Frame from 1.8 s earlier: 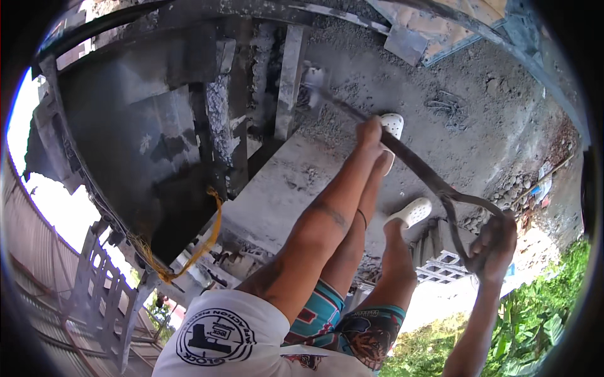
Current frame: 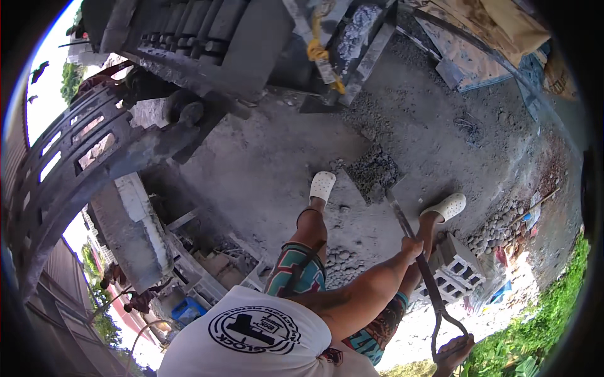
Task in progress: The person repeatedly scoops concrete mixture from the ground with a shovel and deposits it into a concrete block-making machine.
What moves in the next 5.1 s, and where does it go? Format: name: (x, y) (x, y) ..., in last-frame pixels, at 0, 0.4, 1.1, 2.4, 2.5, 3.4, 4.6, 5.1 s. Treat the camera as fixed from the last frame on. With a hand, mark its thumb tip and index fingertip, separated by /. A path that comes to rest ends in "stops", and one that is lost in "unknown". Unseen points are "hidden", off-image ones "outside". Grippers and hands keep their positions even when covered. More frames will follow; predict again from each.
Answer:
metal shovel with D-handle: (408, 231) (261, 173) (428, 257) (448, 207) (442, 221) (415, 194) (376, 201) (238, 166)
left hand: (421, 238)/(419, 241) (257, 148)/(257, 150) (435, 271)/(428, 269) (428, 179)/(427, 180) (426, 197)/(424, 199) (423, 191)/(423, 194) (384, 198)/(383, 199) (231, 138)/(234, 142)
right hand: (474, 336)/(462, 339) (312, 222)/(304, 229) (450, 361)/(447, 363) (507, 259)/(498, 266) (497, 278)/(488, 285) (490, 274)/(485, 280) (450, 279)/(441, 283) (255, 205)/(259, 208)

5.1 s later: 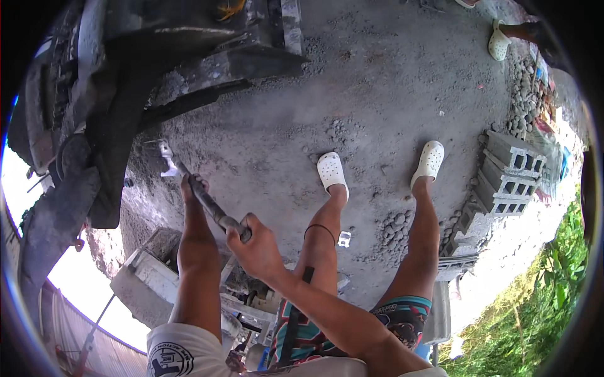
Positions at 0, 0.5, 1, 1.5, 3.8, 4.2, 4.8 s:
metal shovel with D-handle: (203, 196) (445, 167) (450, 49) (444, 50) outside outside (430, 8)
left hand: (187, 172)/(193, 174) (454, 164)/(453, 169) (442, 67)/(435, 68) (435, 52)/(437, 58) outside outside (400, 21)/(405, 27)
right hand: (236, 231)/(246, 231) (540, 250)/(533, 259) (567, 138)/(563, 145) (545, 105)/(542, 114) unknown

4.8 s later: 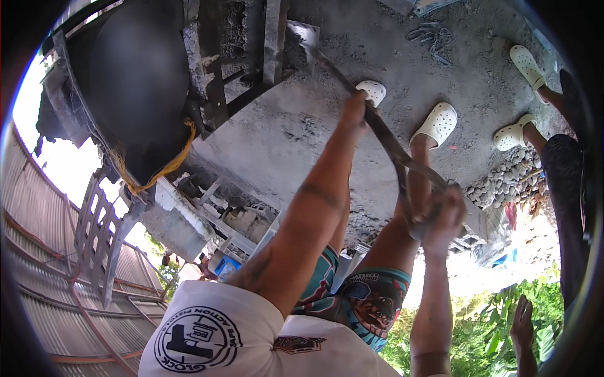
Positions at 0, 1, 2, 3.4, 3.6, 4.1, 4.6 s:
metal shovel with D-handle: (368, 113) (386, 104) (333, 74) (370, 135) (362, 175) (299, 250) (217, 197)
left hand: (365, 92)/(368, 98) (407, 109)/(411, 119) (335, 64)/(337, 69) (375, 109)/(376, 108) (380, 179)/(377, 178) (318, 253)/(316, 253) (239, 187)/(240, 188)
right hand: (453, 198)/(445, 201) (507, 212)/(490, 220) (417, 108)/(412, 117) (431, 223)/(419, 221) (392, 277)/(383, 274) (301, 320)/(296, 315) (238, 270)/(237, 266)

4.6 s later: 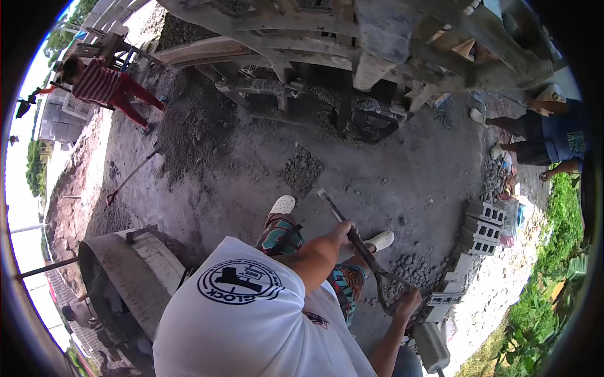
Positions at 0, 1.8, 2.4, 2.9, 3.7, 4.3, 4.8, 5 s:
metal shovel with D-handle: (343, 221) (309, 130) (308, 157) (308, 144) (312, 140) (283, 163) (251, 247) (234, 225)
left hand: (352, 222)/(352, 224) (316, 121)/(313, 126) (315, 142)/(314, 145) (318, 130)/(315, 133) (318, 134)/(316, 135) (288, 161)/(286, 161) (258, 255)/(256, 255) (242, 223)/(240, 223)
right hand: (417, 286)/(406, 293) (308, 118)/(301, 119) (305, 188)/(299, 185) (306, 171)/(299, 167) (306, 186)/(301, 184) (270, 220)/(265, 217) (250, 322)/(243, 320) (247, 290)/(241, 290)

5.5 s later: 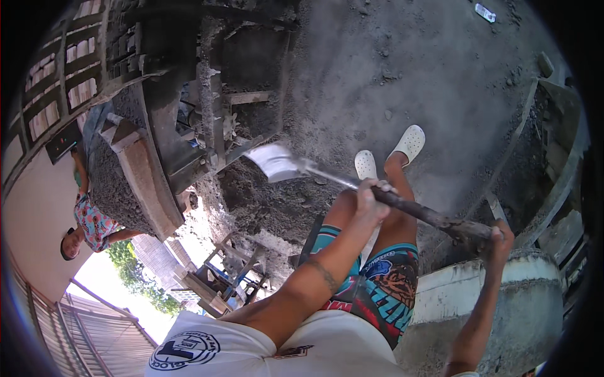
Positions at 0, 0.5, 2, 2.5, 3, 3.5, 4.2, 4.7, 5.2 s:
metal shovel with D-handle: (368, 190) (300, 99) (301, 46) (317, 64) (282, 67) (295, 69) (296, 75) (309, 72) (390, 105)
left hand: (372, 181)/(373, 186) (298, 90)/(303, 99) (297, 43)/(299, 44) (312, 59)/(314, 62) (292, 69)/(294, 72) (298, 70)/(299, 72) (295, 75)/(297, 76) (305, 66)/(306, 69) (408, 104)/(409, 108)
right hand: (490, 232)/(486, 236) (348, 149)/(338, 157) (359, 42)/(357, 52) (384, 60)/(381, 72) (334, 71)/(332, 86) (354, 73)/(350, 81) (355, 80)/(351, 88) (376, 71)/(373, 81) (519, 160)/(509, 173)

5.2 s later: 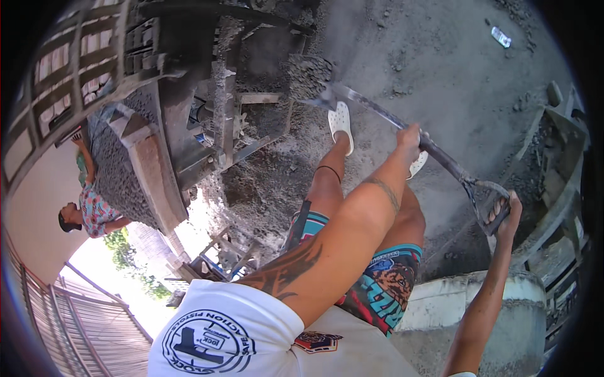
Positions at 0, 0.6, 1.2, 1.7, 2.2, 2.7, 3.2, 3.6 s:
metal shovel with D-handle: (396, 123) (296, 246) (223, 312) (273, 248) (296, 233) (271, 255) (262, 258) (290, 246)
left hand: (413, 121)/(414, 125) (315, 206)/(315, 210) (279, 255)/(288, 253) (322, 253)/(329, 253) (301, 214)/(303, 207) (319, 261)/(321, 260) (323, 256)/(329, 252) (295, 229)/(299, 225)
right hand: (513, 190)/(502, 201) (314, 306)/(328, 303) (246, 334)/(245, 329) (297, 259)/(312, 247) (301, 224)/(319, 211) (306, 272)/(321, 253) (280, 276)/(299, 261) (320, 271)/(346, 246)

